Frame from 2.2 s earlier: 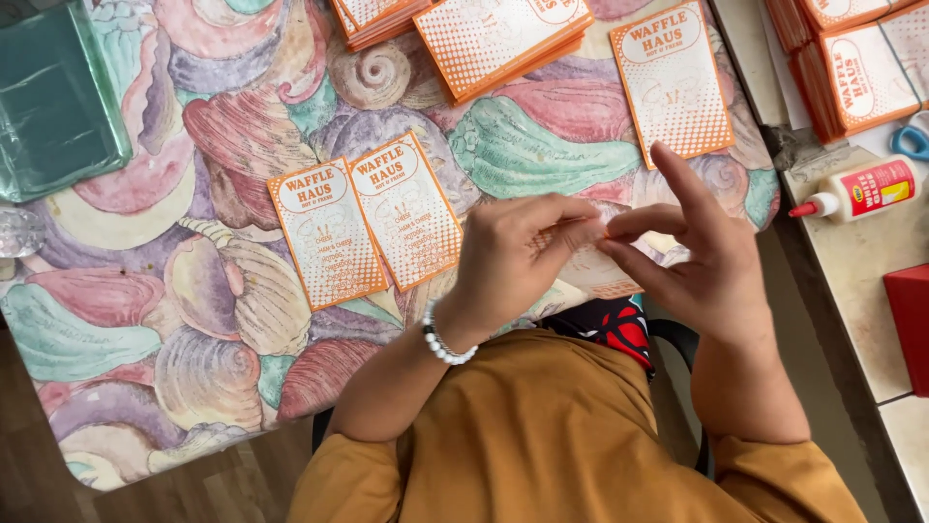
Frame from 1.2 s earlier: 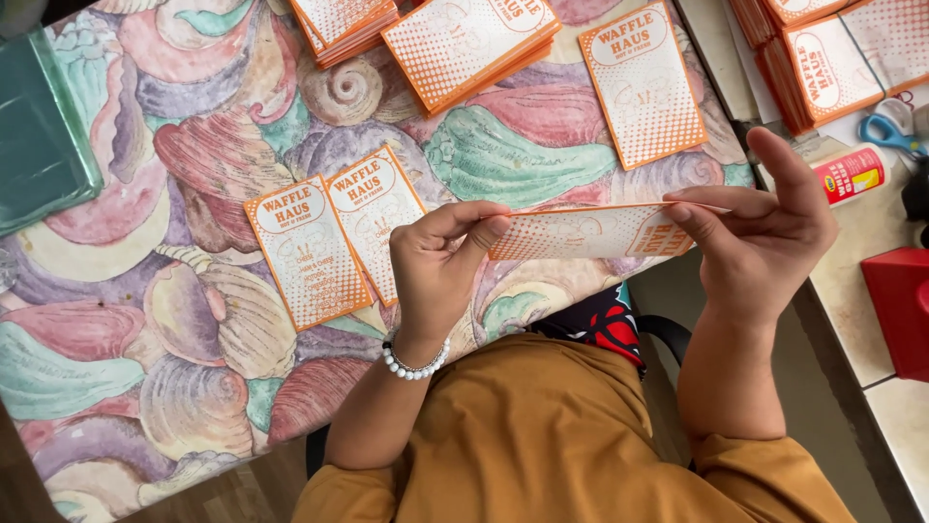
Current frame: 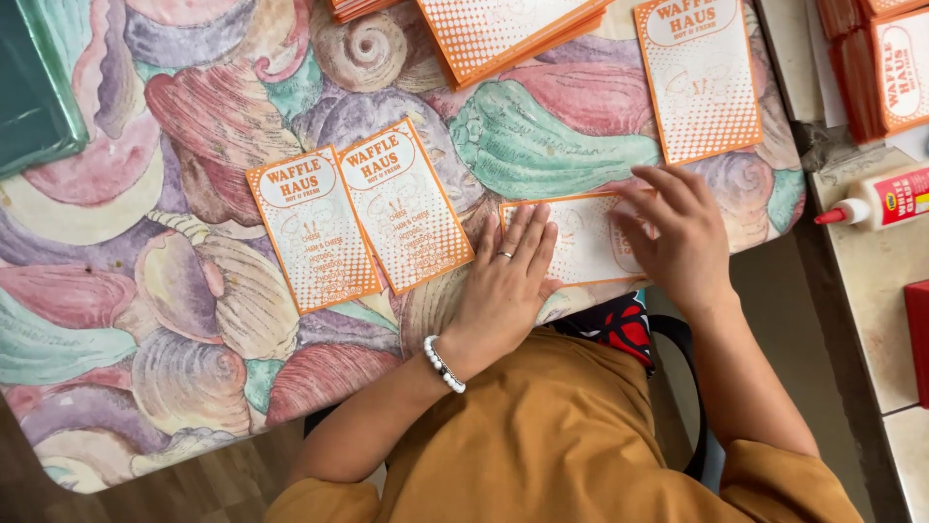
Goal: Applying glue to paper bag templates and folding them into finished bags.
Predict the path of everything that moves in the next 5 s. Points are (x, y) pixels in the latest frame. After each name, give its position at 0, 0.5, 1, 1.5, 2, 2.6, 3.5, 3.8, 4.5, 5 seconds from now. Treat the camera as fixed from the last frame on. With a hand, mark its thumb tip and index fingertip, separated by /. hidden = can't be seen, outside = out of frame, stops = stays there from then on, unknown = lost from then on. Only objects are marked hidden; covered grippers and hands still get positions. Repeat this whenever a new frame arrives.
orange and white Waffle Haus paper bag: (584, 240) (580, 240) (584, 238) (583, 239) (601, 235) (729, 71) (691, 97) stops
orange and white Waffle Haus paper bag: (405, 208) (405, 208) (405, 208) (405, 208) (405, 208) (405, 204) (543, 187) stops
left hand: (565, 278)/(556, 224) (568, 278)/(555, 224) (562, 274)/(558, 220) (558, 273)/(558, 221) (584, 290)/(560, 239) (460, 278)/(453, 241) (515, 286)/(473, 234) (518, 240)/(539, 210) (527, 252)/(556, 227) (516, 249)/(549, 217)
right hand: (618, 212)/(610, 187) (625, 230)/(615, 190) (658, 219)/(641, 189) (658, 215)/(644, 187) (719, 255)/(735, 220) (751, 129)/(842, 52) (555, 279)/(547, 248) (591, 263)/(592, 221) (701, 158)/(708, 153) (874, 191)/(922, 203)

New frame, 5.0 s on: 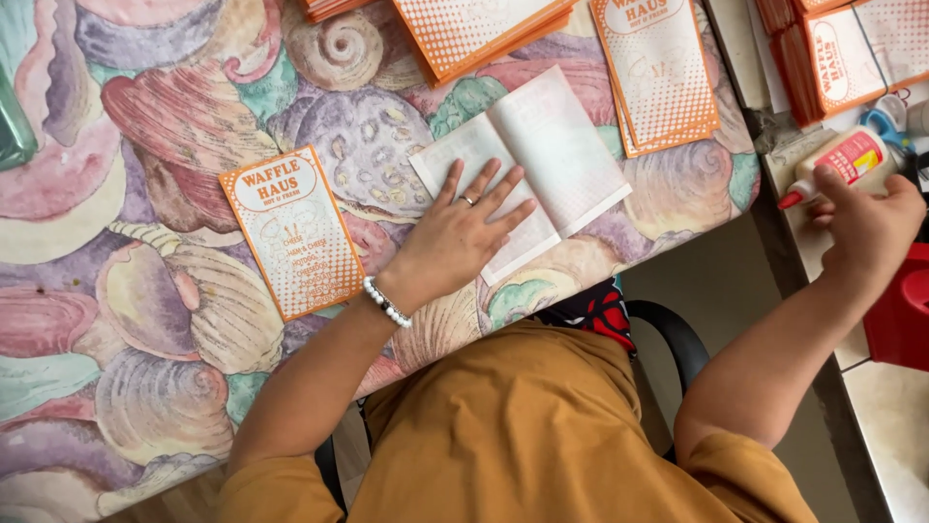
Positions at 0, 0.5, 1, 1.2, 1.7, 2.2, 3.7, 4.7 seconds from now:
orange and white Waffle Haus paper bag: (521, 174) (514, 167) (516, 165) (517, 164) (516, 167) (519, 169) (522, 175) (492, 198)
white glue bottle with red cap: (840, 163) (784, 200) (560, 267) (588, 253) (585, 260) (614, 249) (634, 248) (736, 231)
left hand: (505, 236)/(535, 202) (498, 252)/(524, 209) (491, 261)/(522, 206) (490, 259)/(523, 206) (492, 261)/(523, 206) (492, 261)/(524, 207) (489, 264)/(521, 206) (542, 251)/(545, 211)
right hand: (820, 164)/(860, 173) (743, 208)/(795, 170) (529, 263)/(571, 252) (556, 253)/(620, 256) (555, 259)/(616, 261) (582, 240)/(641, 244) (607, 229)/(654, 225) (717, 217)/(754, 221)

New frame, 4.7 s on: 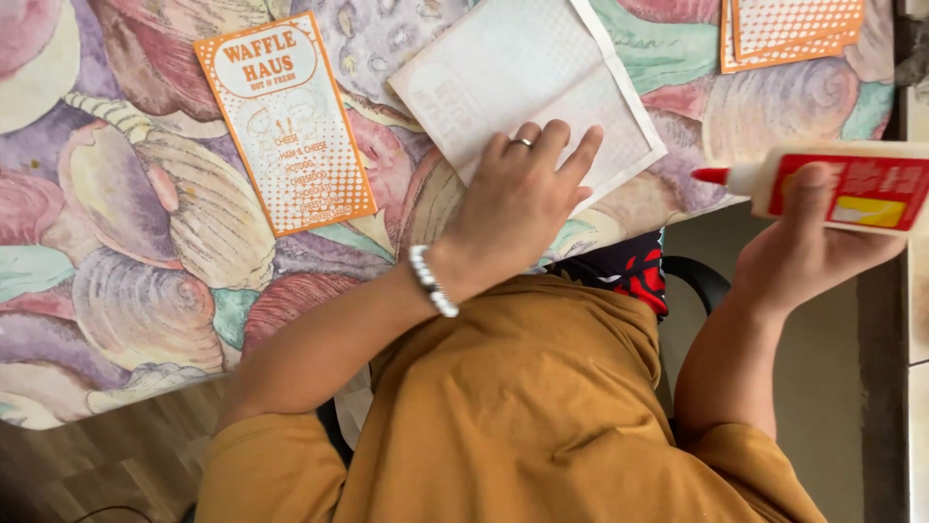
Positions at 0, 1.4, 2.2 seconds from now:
white glue bottle with red cap: (839, 187) (584, 258) (696, 187)
left hand: (580, 187)/(593, 135) (514, 235)/(531, 172) (510, 232)/(531, 169)
right hand: (819, 166)/(870, 177) (590, 252)/(672, 275) (703, 176)/(765, 177)

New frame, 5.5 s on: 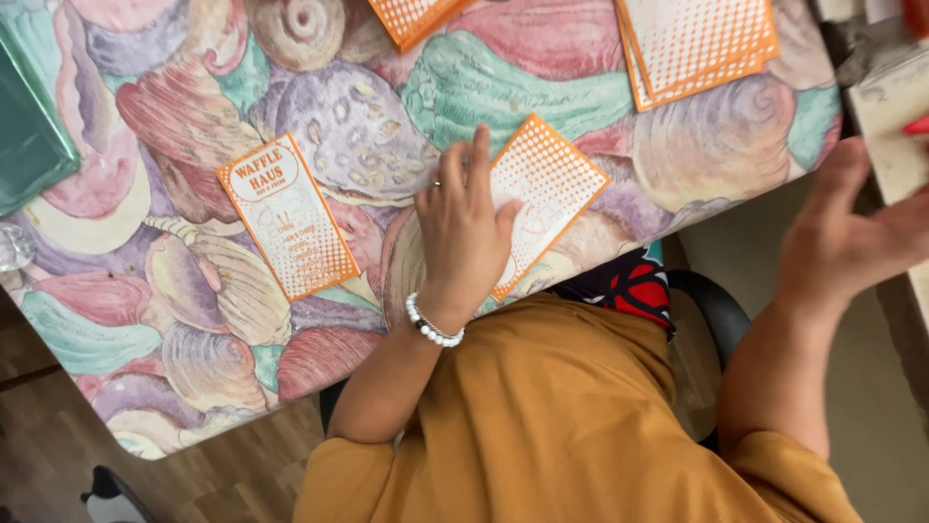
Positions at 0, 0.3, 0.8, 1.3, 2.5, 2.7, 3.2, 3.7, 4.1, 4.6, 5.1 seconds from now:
orange and white Waffle Haus paper bag: (531, 206) (560, 218) (533, 254) (503, 271) (546, 261) (553, 231) (552, 235) (553, 231) (519, 205) (504, 190) (518, 186)
left hand: (516, 207)/(484, 131) (526, 218)/(516, 179) (475, 241)/(466, 231) (435, 255)/(437, 254) (433, 240)/(428, 230) (413, 225)/(407, 211) (410, 220)/(417, 204) (411, 221)/(417, 202) (399, 218)/(351, 157) (493, 247)/(473, 177) (479, 235)/(473, 177)
right hand: (864, 141)/outside (642, 225)/(760, 103) (578, 235)/(714, 128) (589, 242)/(657, 148) (671, 253)/(825, 47) (670, 186)/(791, 76) (690, 177)/(829, 75) (704, 170)/(856, 73) (602, 121)/(618, 93) (470, 205)/(470, 161) (569, 162)/(551, 122)

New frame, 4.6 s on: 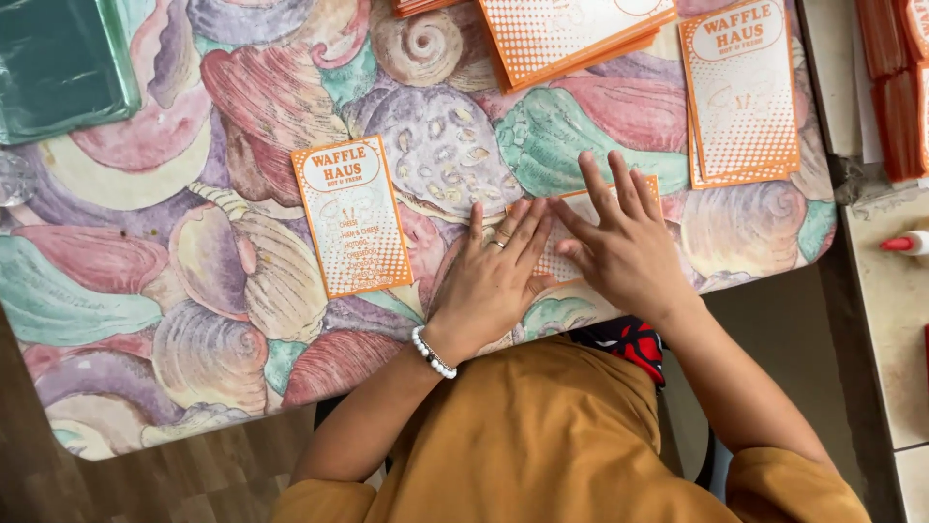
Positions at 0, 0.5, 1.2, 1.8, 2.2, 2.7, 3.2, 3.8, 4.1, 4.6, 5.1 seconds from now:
orange and white Waffle Haus paper bag: (584, 232) (588, 232) (591, 233) (586, 239) (581, 239) (582, 243) (599, 270) (578, 322) (601, 331) (630, 340) (620, 337)
left hand: (563, 280)/(554, 216) (542, 269)/(549, 216) (494, 292)/(521, 235) (494, 325)/(524, 293) (492, 258)/(510, 225) (515, 226)/(521, 225) (547, 290)/(510, 230) (555, 313)/(548, 308) (563, 339)/(559, 329) (576, 345)/(579, 341) (597, 367)/(606, 354)
right hand: (553, 240)/(553, 202) (638, 220)/(626, 184) (656, 213)/(645, 180) (649, 212)/(642, 183) (648, 209)/(642, 181) (576, 241)/(598, 177) (549, 247)/(545, 235) (606, 325)/(657, 243) (651, 324)/(725, 281) (645, 368)/(767, 249) (664, 357)/(817, 296)

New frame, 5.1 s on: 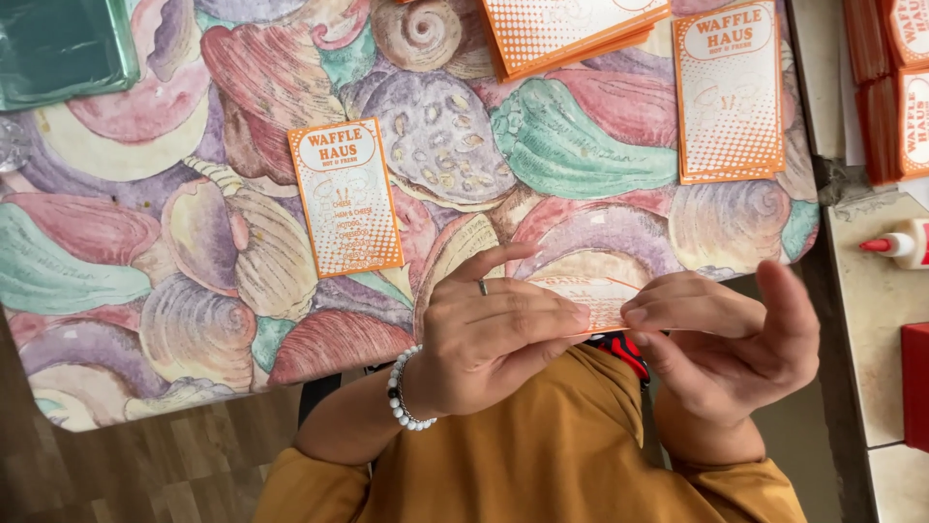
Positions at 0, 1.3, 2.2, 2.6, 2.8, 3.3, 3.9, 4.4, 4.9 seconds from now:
orange and white Waffle Haus paper bag: (598, 308) (632, 272) (746, 71) (728, 87) stops
orange and white Waffle Haus paper bag: (345, 196) (345, 196) (345, 196) (356, 200) (371, 193) (517, 235) (526, 182) (550, 175) (533, 176)
left hand: (574, 335)/(584, 324) (567, 246)/(564, 202) (422, 189)/(379, 160) (396, 188)/(389, 166) (386, 184)/(386, 143) (474, 215)/(457, 170) (446, 208)/(413, 155) (506, 241)/(532, 211) (490, 242)/(518, 208)
right hand: (642, 334)/(783, 268) (672, 311)/(690, 216) (760, 90)/outside (787, 95)/(892, 17) (760, 167)/(841, 112) (692, 183)/(685, 166) (620, 235)/(622, 209) (621, 247)/(621, 239) outside

